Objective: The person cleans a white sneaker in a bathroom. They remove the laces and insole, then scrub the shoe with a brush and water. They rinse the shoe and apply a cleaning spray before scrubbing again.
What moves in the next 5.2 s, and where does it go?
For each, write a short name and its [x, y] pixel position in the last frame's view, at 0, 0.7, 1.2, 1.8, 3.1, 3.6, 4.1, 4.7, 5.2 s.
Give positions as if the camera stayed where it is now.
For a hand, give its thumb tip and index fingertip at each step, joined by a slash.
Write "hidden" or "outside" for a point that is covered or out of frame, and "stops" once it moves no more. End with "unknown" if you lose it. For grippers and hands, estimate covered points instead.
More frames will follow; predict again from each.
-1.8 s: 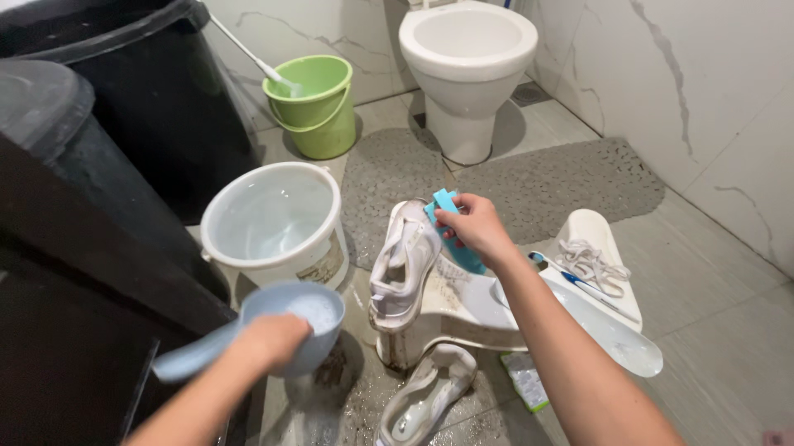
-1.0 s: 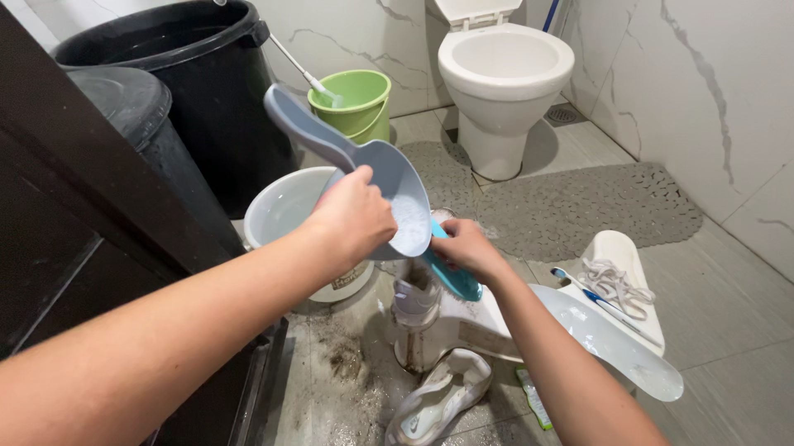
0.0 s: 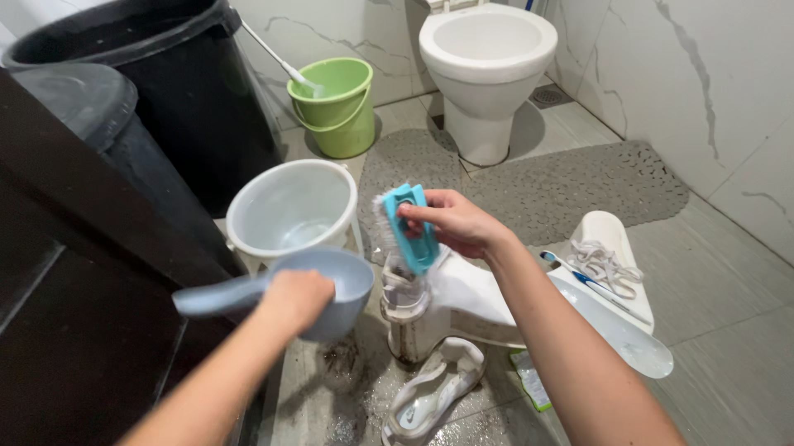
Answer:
blue-gray plastic water dipper: [320, 291] [322, 342] [329, 338] stops
turquoise scrub brush: [411, 228] [447, 219] [492, 207] [471, 200] [464, 264] [471, 252] [455, 213] [461, 249] [461, 242]
white sneaker: [407, 275] [407, 275] [429, 257] [418, 218] [401, 235] [408, 244] stops
left hand: [313, 296]/[313, 300] [345, 368]/[346, 359] [454, 266]/[391, 225] [425, 241]/[386, 191] [381, 169]/[352, 168] [384, 179]/[358, 177] [389, 175]/[362, 173] [389, 176]/[361, 174] [383, 178]/[355, 176]
right hand: [403, 209]/[399, 214] [437, 207]/[443, 219] [493, 179]/[492, 194] [448, 210]/[454, 191] [445, 233]/[452, 243] [464, 225]/[474, 235] [446, 213]/[456, 226] [445, 237]/[458, 249] [443, 234]/[453, 242]

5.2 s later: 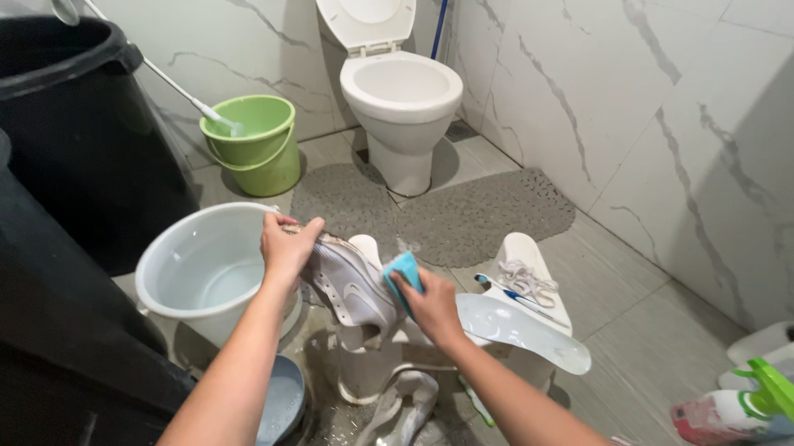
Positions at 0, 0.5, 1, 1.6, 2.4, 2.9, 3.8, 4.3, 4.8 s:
turquoise scrub brush: [403, 280] [401, 291] [396, 276] [415, 305] [389, 315] [425, 294] [410, 274] [376, 320] [393, 280]
white sneaker: [351, 285] [350, 291] [355, 290] [349, 276] [340, 341] [346, 320] stops
left hand: [319, 223]/[289, 223] [323, 229]/[294, 228] [334, 224]/[303, 219] [346, 259]/[271, 218] [335, 312]/[336, 280] [337, 291]/[333, 277] [349, 310]/[354, 300] [355, 309]/[360, 303] [354, 306]/[362, 303]
right hand: [386, 274]/[395, 280] [393, 282]/[402, 288] [390, 267]/[394, 274] [399, 280]/[406, 294] [379, 289]/[384, 302] [412, 316]/[420, 307] [397, 304]/[394, 297] [393, 315]/[386, 309] [400, 302]/[396, 291]

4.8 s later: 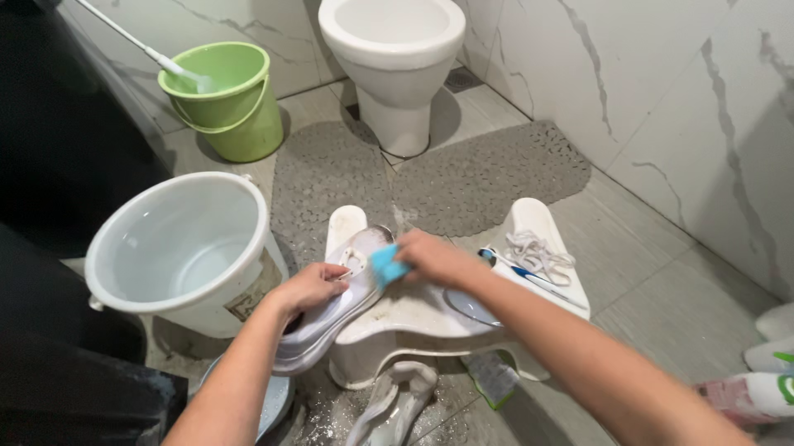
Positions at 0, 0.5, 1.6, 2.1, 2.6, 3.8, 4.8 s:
turquoise scrub brush: [390, 263] [422, 232] [408, 246] [423, 226] [429, 207] [416, 212] [434, 273]
left hand: [346, 290]/[355, 285] [355, 315]/[359, 286] [382, 303]/[372, 281] [382, 305]/[373, 287] [385, 303]/[378, 286] [385, 302]/[374, 286] [389, 314]/[375, 287]
right hand: [398, 289]/[393, 276] [410, 254]/[417, 243] [408, 258]/[408, 251] [416, 239]/[420, 235] [422, 213]/[432, 230] [415, 232]/[418, 231] [417, 247]/[430, 262]

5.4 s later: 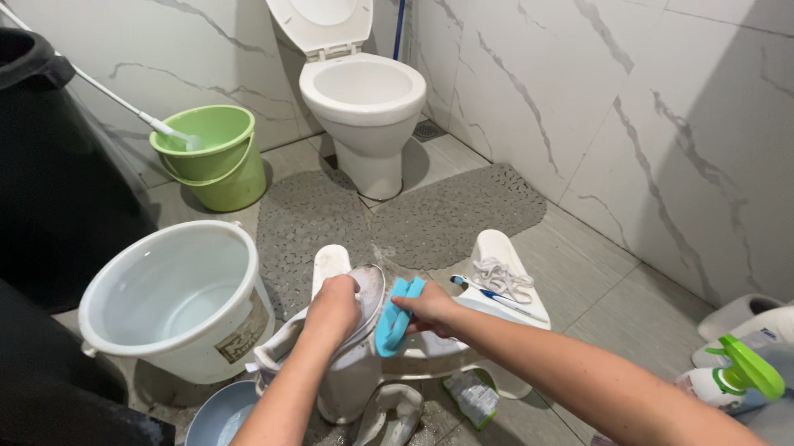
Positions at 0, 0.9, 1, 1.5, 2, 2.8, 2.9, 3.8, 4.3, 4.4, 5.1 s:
pink spray bottle with green trigger: [720, 384] [720, 384] [720, 384] [681, 370] [684, 233] [460, 298] [482, 313] [460, 318] stops
left hand: [351, 301]/[354, 290] [569, 302]/[572, 280] [568, 310]/[571, 287] [578, 314]/[584, 291] [546, 301]/[546, 246] [448, 329]/[419, 272] [383, 328]/[368, 303] [322, 308]/[313, 322] [324, 295]/[327, 306] [327, 295]/[331, 305] [341, 312]/[338, 292]
right hand: [394, 301]/[397, 307] [695, 315]/[713, 303] [702, 339]/[734, 325] [685, 363]/[714, 352] [687, 232]/[707, 192] [418, 268]/[393, 237] [427, 287]/[399, 264] [394, 294]/[398, 280] [395, 300]/[398, 286] [395, 300]/[394, 285] [397, 300]/[402, 287]

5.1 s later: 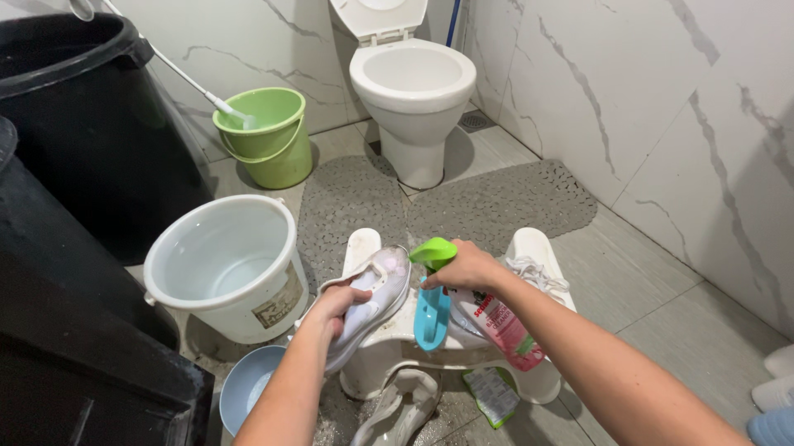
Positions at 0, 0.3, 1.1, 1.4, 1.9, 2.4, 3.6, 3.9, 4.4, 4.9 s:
pink spray bottle with green trigger: [489, 312] [488, 311] [496, 303] [501, 298] [503, 295] [509, 293] [500, 299] stops
left hand: [371, 294]/[370, 276] [372, 295]/[370, 278] [386, 307]/[370, 291] [390, 311]/[380, 301] stops
right hand: [425, 288]/[432, 276] [426, 288]/[435, 275] [434, 275]/[441, 266] [440, 275]/[443, 266] [441, 273]/[446, 263] [449, 270]/[451, 261] [440, 288]/[434, 273] [440, 287]/[434, 270] [438, 279]/[435, 265] [437, 289]/[434, 275]

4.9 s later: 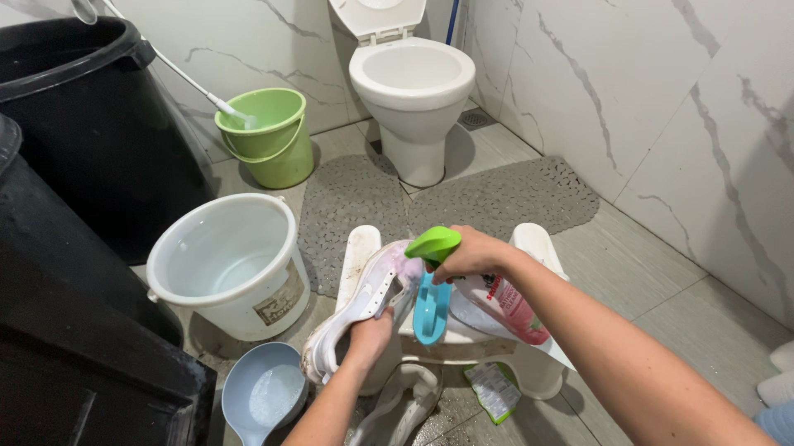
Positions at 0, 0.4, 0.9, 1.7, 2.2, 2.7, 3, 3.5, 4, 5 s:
white sneaker: [360, 306] [361, 305] [367, 319] [358, 330] [362, 325] [349, 327] [336, 328] [339, 324] [370, 309] [363, 299]
pink spray bottle with green trigger: [496, 292] [496, 295] [498, 292] [421, 329] [438, 320] [442, 322] [431, 334] [431, 333] [513, 276] [519, 276]
left hand: [392, 307]/[384, 298] [392, 307]/[384, 299] [401, 329]/[399, 322] [411, 333]/[414, 321] [408, 330]/[412, 317] [408, 324]/[409, 314] [413, 319]/[410, 292] [411, 319]/[413, 300] [393, 325]/[394, 301] [388, 308]/[381, 285]
right hand: [435, 283]/[432, 270] [435, 285]/[428, 269] [441, 288]/[426, 275] [361, 337]/[345, 322] [378, 324]/[363, 312] [384, 337]/[373, 323] [368, 348]/[353, 340] [369, 343]/[363, 330] [460, 276]/[449, 264] [468, 262]/[457, 251]

